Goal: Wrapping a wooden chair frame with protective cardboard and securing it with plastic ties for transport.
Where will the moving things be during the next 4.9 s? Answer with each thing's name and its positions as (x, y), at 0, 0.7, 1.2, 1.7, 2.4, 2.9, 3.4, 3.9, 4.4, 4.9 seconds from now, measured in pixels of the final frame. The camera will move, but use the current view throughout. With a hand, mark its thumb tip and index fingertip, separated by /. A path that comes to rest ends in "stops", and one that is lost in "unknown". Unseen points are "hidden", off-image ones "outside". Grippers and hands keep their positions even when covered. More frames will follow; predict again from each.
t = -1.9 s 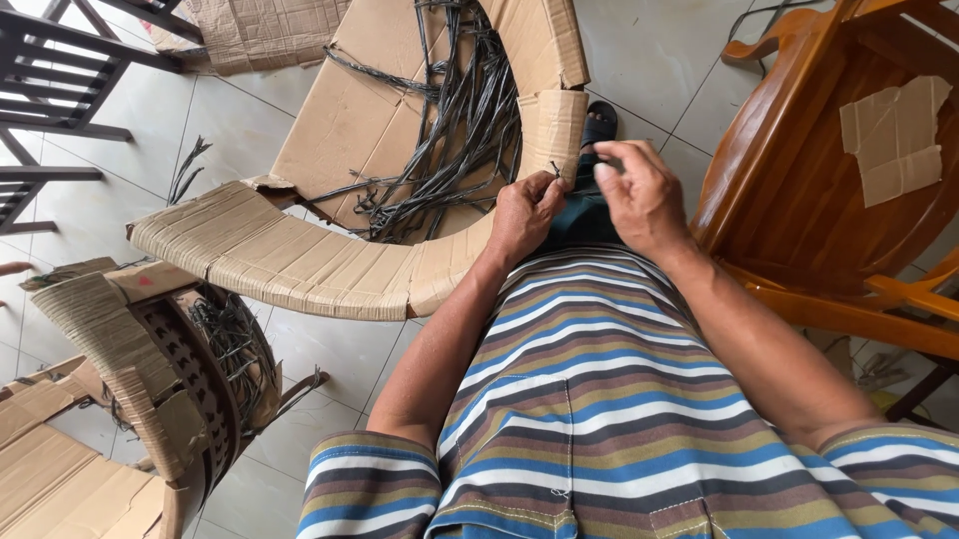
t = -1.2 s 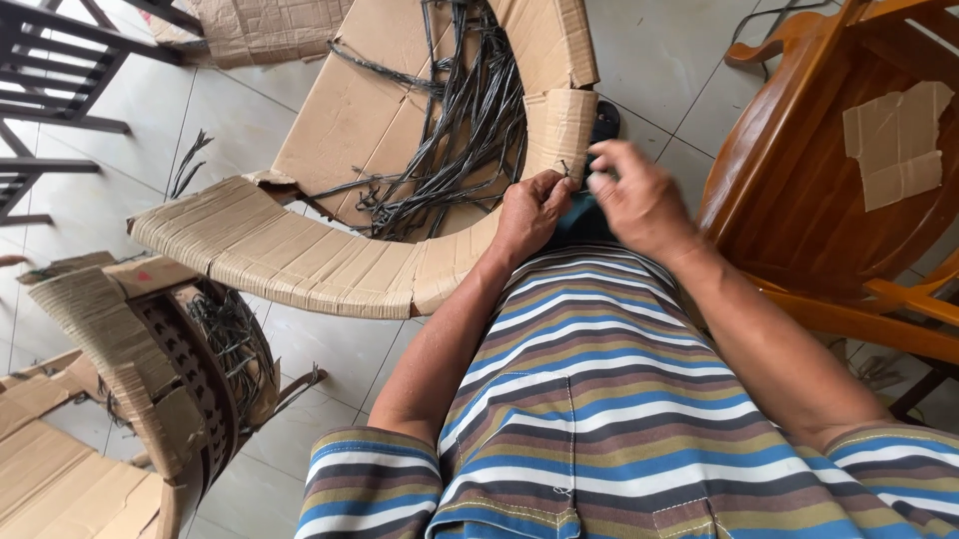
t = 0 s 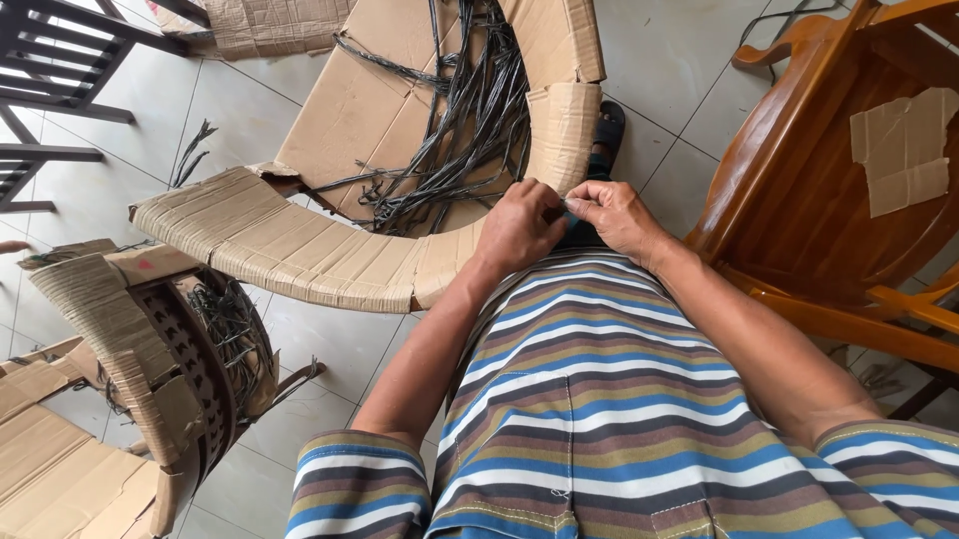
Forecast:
left hand: (563, 223)/(555, 209) (553, 206)/(545, 213) (541, 215)/(529, 213) (546, 216)/(532, 220) (546, 220)/(537, 220) (545, 220)/(536, 220) (547, 219)/(537, 218) (548, 216)/(538, 217) (554, 217)/(544, 215) (551, 212)/(547, 212)
right hand: (567, 200)/(561, 202) (570, 161)/(583, 87) (599, 181)/(604, 160) (592, 106)/(601, 59) (562, 210)/(570, 187) (562, 227)/(568, 221) (571, 216)/(562, 208) (578, 211)/(573, 200) (600, 124)/(591, 76) (596, 179)/(581, 165)

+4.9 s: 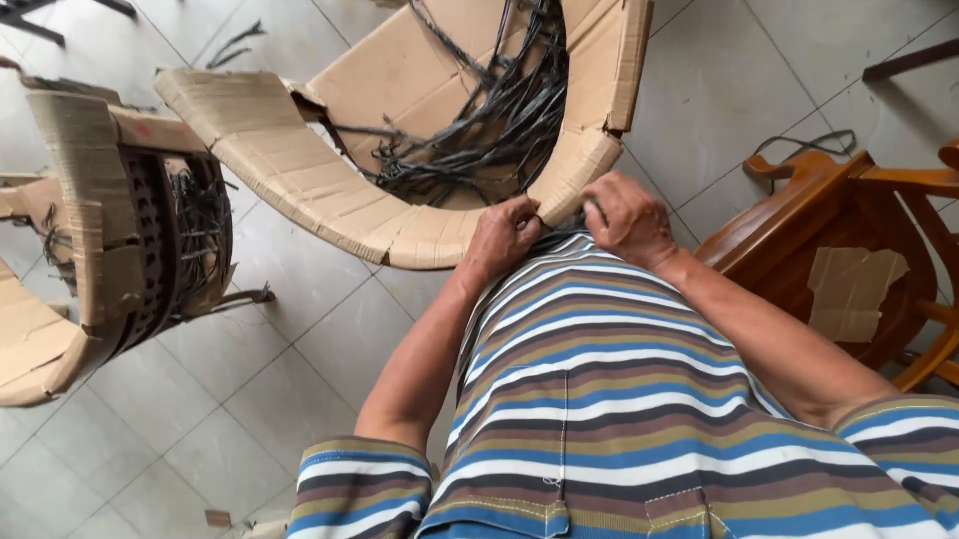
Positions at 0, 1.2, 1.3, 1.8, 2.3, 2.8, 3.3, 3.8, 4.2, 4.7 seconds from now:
black plastic tie: (545, 223) (560, 227) (564, 228) (565, 218) (547, 195) (546, 196) (546, 194) (547, 188) (543, 193) (551, 201)
left hand: (541, 221)/(537, 220) (539, 225)/(538, 223) (547, 216)/(553, 220) (564, 227)/(563, 217) (563, 208)/(556, 218) (558, 199)/(553, 207) (551, 193)/(550, 194) (550, 221)/(542, 176) (546, 217)/(533, 176) (543, 219)/(550, 183)
right hand: (589, 208)/(581, 192) (587, 240)/(583, 252) (587, 240)/(583, 251) (579, 214)/(579, 232) (571, 201)/(560, 190) (562, 214)/(565, 214) (553, 213)/(554, 209) (557, 205)/(555, 201) (553, 213)/(549, 206) (558, 219)/(556, 219)

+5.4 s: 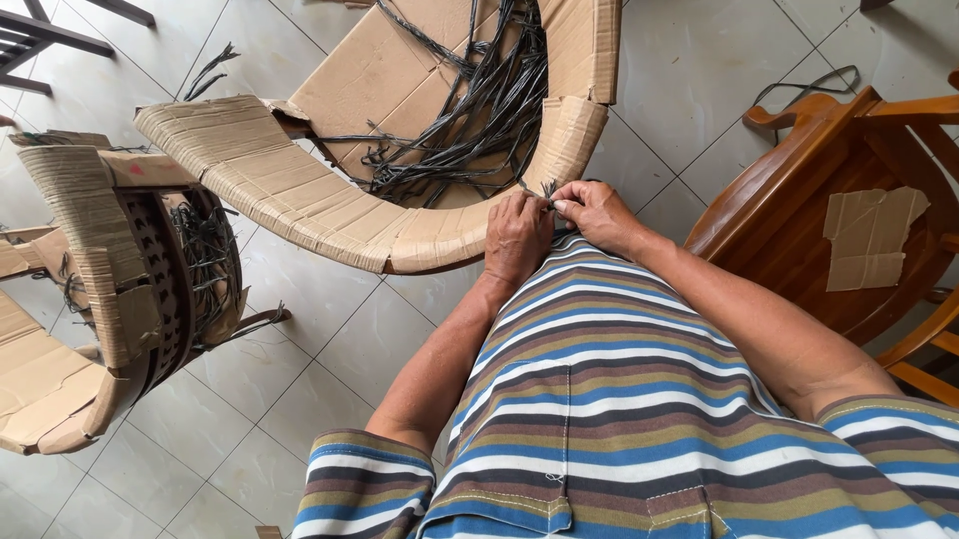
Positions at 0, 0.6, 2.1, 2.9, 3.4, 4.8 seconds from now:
left hand: (549, 212)/(545, 208) (544, 208)/(539, 209) (502, 360)/(514, 366) (370, 362)/(375, 359) (345, 225)/(317, 236) (336, 230)/(304, 243)
right hand: (557, 204)/(553, 205) (571, 198)/(571, 200) (676, 253)/(677, 252) (497, 275)/(504, 266) (403, 273)/(410, 275) (381, 100)/(369, 82)

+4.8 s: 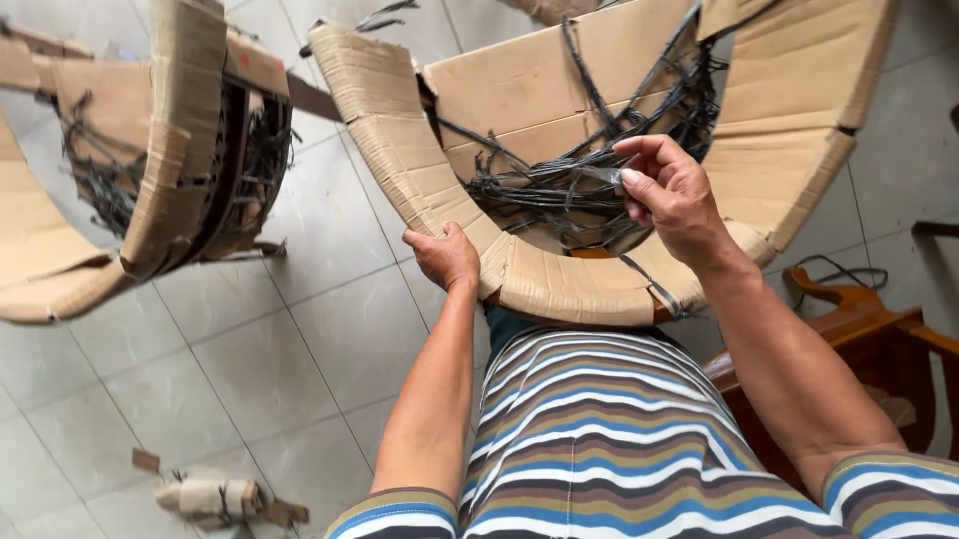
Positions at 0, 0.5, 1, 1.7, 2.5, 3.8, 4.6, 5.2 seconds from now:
black plastic tie: (602, 177) (572, 270) (555, 257) (583, 225) (535, 248) (530, 304) (514, 305) (521, 305)
left hand: (448, 231)/(409, 229) (556, 286)/(567, 291) (492, 275)/(497, 292) (492, 315)/(500, 326) (520, 288)/(525, 292) (525, 326)/(528, 325) (507, 314)/(516, 316) (508, 300)/(511, 300)
right hand: (626, 171)/(619, 148) (589, 267)/(576, 245) (626, 227)/(623, 184) (618, 219)/(615, 223) (529, 246)/(529, 250) (544, 320)/(551, 318) (519, 284)/(518, 288) (527, 285)/(522, 283)

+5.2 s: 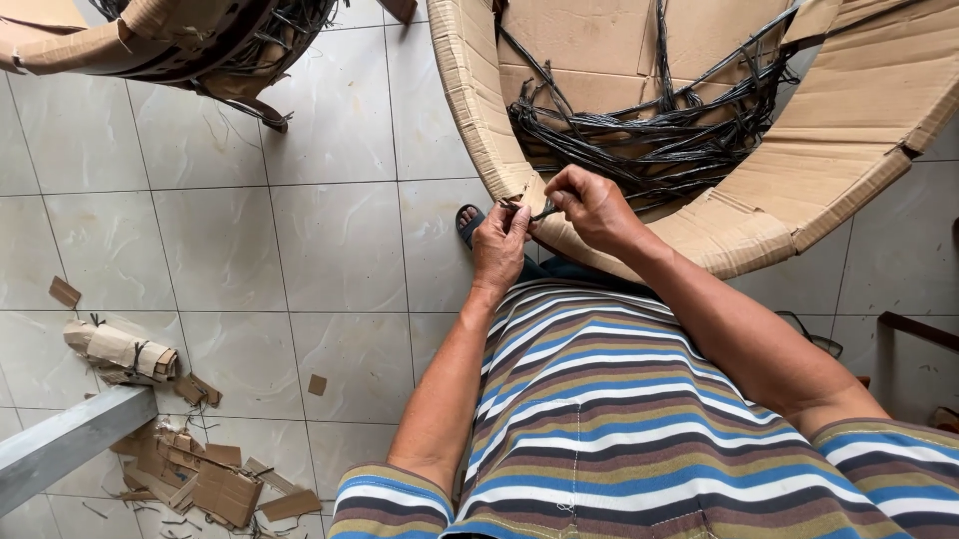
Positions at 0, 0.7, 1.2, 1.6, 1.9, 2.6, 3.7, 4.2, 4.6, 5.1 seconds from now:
black plastic tie: (536, 214) (514, 206) (518, 212) (526, 223) (528, 223) (533, 221) (518, 202) (512, 195) (520, 190) (519, 205)
left hand: (526, 203)/(527, 207) (505, 192)/(514, 211) (512, 193)/(514, 197) (539, 245)/(528, 221) (528, 226)/(522, 229) (516, 241)/(518, 253) (533, 211)/(533, 214) (523, 201)/(525, 213) (525, 220)/(509, 192) (523, 222)/(513, 190)
right hand: (551, 194)/(546, 190) (526, 222)/(520, 204) (533, 231)/(540, 228) (534, 225)/(538, 230) (531, 220)/(544, 216) (556, 198)/(572, 205) (536, 213)/(537, 211) (528, 213)/(524, 204) (530, 205)/(531, 200) (530, 214)/(526, 206)

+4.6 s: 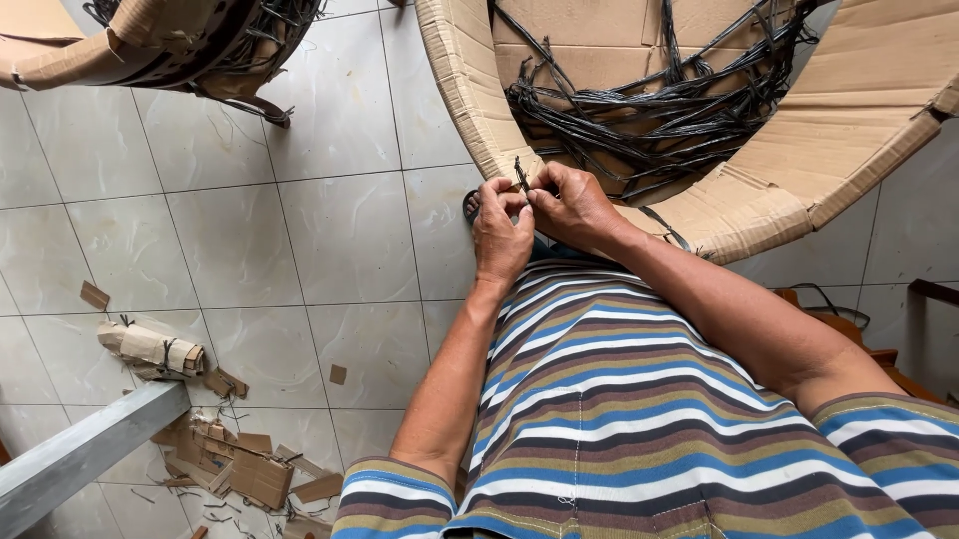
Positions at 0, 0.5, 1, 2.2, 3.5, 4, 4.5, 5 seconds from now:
black plastic tie: (521, 178) (520, 193) (526, 199) (533, 206) (542, 198) stops
black plastic tie: hidden hidden hidden hidden hidden (582, 128) (578, 129) (600, 82)
left hand: (527, 210)/(508, 182) (524, 212)/(512, 180) (520, 201)/(525, 201) (521, 213)/(522, 210) (480, 126)/(433, 107) stops
right hand: (531, 195)/(532, 188) (531, 204)/(526, 196) (532, 200)/(533, 202) (539, 193)/(544, 197) (620, 169)/(618, 169) (585, 137)/(585, 127) (578, 129)/(576, 130) (607, 100)/(600, 95)

